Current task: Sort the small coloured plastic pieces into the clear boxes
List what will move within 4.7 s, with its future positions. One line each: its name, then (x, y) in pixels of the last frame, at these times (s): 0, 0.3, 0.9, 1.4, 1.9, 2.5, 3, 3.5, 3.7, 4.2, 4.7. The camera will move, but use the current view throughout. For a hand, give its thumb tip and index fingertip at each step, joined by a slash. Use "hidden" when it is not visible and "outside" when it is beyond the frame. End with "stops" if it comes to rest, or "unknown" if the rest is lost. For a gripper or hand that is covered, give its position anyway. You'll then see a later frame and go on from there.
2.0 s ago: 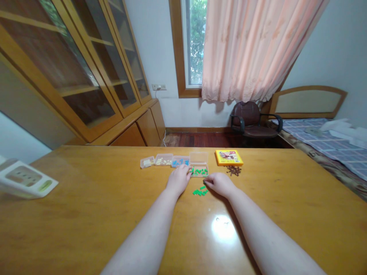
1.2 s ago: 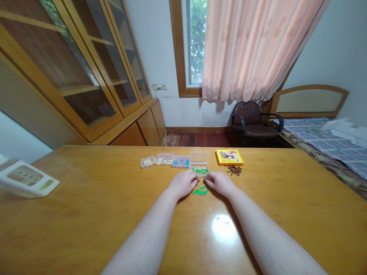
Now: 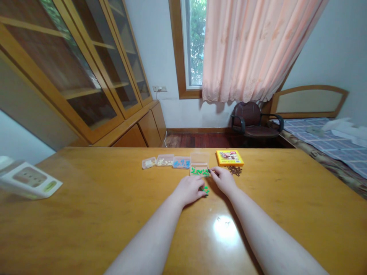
left hand: (205, 194)/(202, 189) (203, 187)/(201, 183) (202, 191)/(203, 191) (200, 188)/(200, 187) (193, 173)/(194, 172) (193, 184)/(192, 182) (192, 186)/(192, 185) (192, 175)/(193, 174) (193, 174)/(194, 171) (194, 185)/(194, 183) (193, 179)/(194, 179)
right hand: (210, 172)/(209, 174) (209, 175)/(210, 179) (211, 189)/(208, 189) (209, 184)/(209, 186) (207, 180)/(206, 182) (209, 189)/(206, 191) (207, 189)/(210, 189) (208, 187)/(208, 189) (209, 187)/(208, 189) (209, 180)/(209, 182) (208, 177)/(207, 177)

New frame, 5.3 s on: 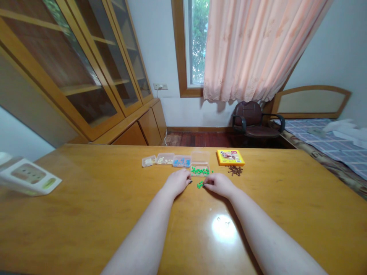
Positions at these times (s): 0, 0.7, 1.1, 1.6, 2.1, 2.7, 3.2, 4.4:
left hand: (190, 182)/(190, 181) (199, 180)/(198, 180) (194, 169)/(194, 169) (191, 181)/(190, 181) (195, 172)/(195, 169) (194, 179)/(197, 178) (198, 188)/(198, 186) (193, 187)/(193, 187)
right hand: (205, 186)/(205, 187) (210, 172)/(207, 171) (215, 171)/(214, 170) (213, 169)/(211, 168) (205, 180)/(202, 179) (209, 173)/(207, 172) (209, 185)/(207, 184) (208, 185)/(207, 186)

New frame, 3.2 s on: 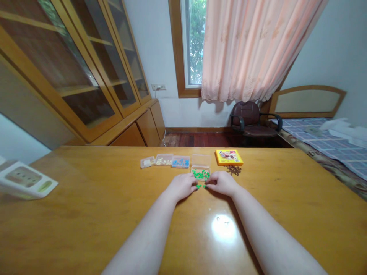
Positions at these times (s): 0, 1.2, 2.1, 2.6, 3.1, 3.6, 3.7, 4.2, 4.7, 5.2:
left hand: (197, 189)/(197, 187) (192, 187)/(192, 187) (195, 177)/(195, 174) (198, 188)/(198, 187) (198, 186)/(197, 187) (195, 176)/(197, 174) (198, 178)/(199, 176) (204, 189)/(205, 189) (200, 186)/(200, 186) (192, 190)/(192, 185)
right hand: (208, 185)/(207, 184) (207, 186)/(206, 186) (206, 186)/(205, 187) (207, 186)/(206, 187) (206, 185)/(205, 187) (206, 180)/(207, 183) (207, 178)/(209, 183) (210, 173)/(214, 182) (206, 188)/(207, 189) (204, 185)/(202, 185)

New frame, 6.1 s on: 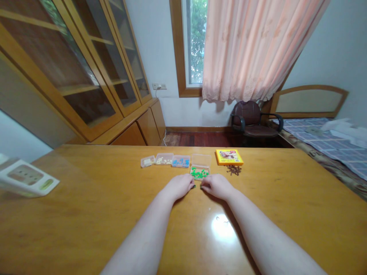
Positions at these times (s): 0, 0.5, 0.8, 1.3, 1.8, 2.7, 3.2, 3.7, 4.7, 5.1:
clear plastic box for green pieces: (200, 171) (200, 171) (200, 172) (200, 172) (200, 174) (202, 169) (200, 164) (198, 160) (199, 160) (201, 168)
bunch of small green plastic pieces: (197, 186) (200, 176) (199, 176) (200, 175) (200, 177) (203, 171) (200, 165) (200, 162) (200, 162) (201, 169)
left hand: (193, 185)/(192, 186) (192, 174)/(192, 162) (197, 181)/(191, 158) (198, 182)/(189, 157) (199, 183)/(192, 158) (201, 181)/(203, 173) (201, 181)/(199, 166) (200, 175)/(196, 161) stops
right hand: (203, 187)/(202, 188) (205, 179)/(204, 180) (209, 171)/(208, 171) (207, 173)/(214, 156) (211, 171)/(205, 166) (207, 174)/(205, 173) (204, 179)/(201, 166) (221, 165)/(228, 159) (213, 170)/(214, 161) (202, 175)/(201, 162)

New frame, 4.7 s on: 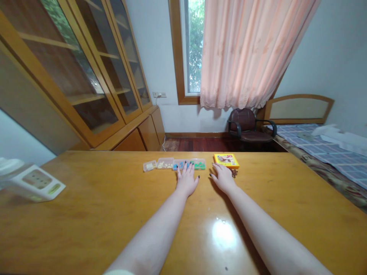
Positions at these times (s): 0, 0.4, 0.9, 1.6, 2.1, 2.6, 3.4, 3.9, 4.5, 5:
clear plastic box for green pieces: (198, 164) (200, 171) (199, 174) (197, 173) (203, 179) (200, 173) (200, 172) (200, 172) stops
bunch of small green plastic pieces: (200, 166) (200, 173) (201, 176) (202, 177) (203, 178) (200, 173) (200, 172) (200, 172) (199, 171) (196, 171)
left hand: (198, 177)/(196, 165) (200, 178)/(196, 164) (199, 177)/(195, 164) (197, 171)/(195, 166) (202, 184)/(194, 161) (199, 181)/(193, 161) (200, 179)/(190, 160) (198, 175)/(183, 158) (196, 173)/(182, 159) (195, 172)/(182, 160)
right hand: (212, 173)/(212, 165) (202, 179)/(201, 166) (198, 179)/(200, 166) (201, 172)/(201, 166) (210, 165)/(210, 161) (215, 164)/(214, 165) (212, 168)/(209, 167) (203, 179)/(205, 157) (201, 176)/(202, 161) (202, 174)/(201, 171)

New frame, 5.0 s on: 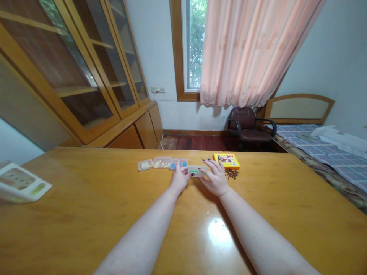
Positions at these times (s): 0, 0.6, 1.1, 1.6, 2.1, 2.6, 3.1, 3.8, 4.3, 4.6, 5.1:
clear plastic box for green pieces: (196, 171) (196, 171) (200, 170) (198, 163) (195, 163) stops
yellow printed box: (227, 160) (227, 160) (227, 160) (227, 160) (226, 162) (233, 171) (242, 172) (215, 177) (208, 180) (204, 179) (205, 180)
bunch of small green plastic pieces: (195, 171) (195, 171) (201, 171) (198, 163) (195, 162) stops
pile of small brown plastic pieces: (232, 174) (232, 174) (232, 174) (232, 174) (232, 179) (232, 184) (233, 184) (239, 198) (239, 198) (236, 197) (219, 196)
left hand: (193, 172)/(180, 159) (194, 173)/(181, 159) (197, 179)/(200, 168) (198, 180)/(196, 166) (198, 178)/(193, 165) (198, 178)/(193, 165) (197, 178)/(193, 165) (196, 176)/(193, 164) (192, 173)/(189, 163) stops
right hand: (201, 175)/(200, 171) (201, 176)/(199, 173) (204, 172)/(202, 169) (201, 177)/(198, 167) (228, 165)/(227, 160) (236, 176)/(235, 170) (240, 176)/(241, 168) (209, 191)/(214, 175) (205, 196)/(205, 177) (200, 195)/(201, 176) (216, 206)/(225, 189)

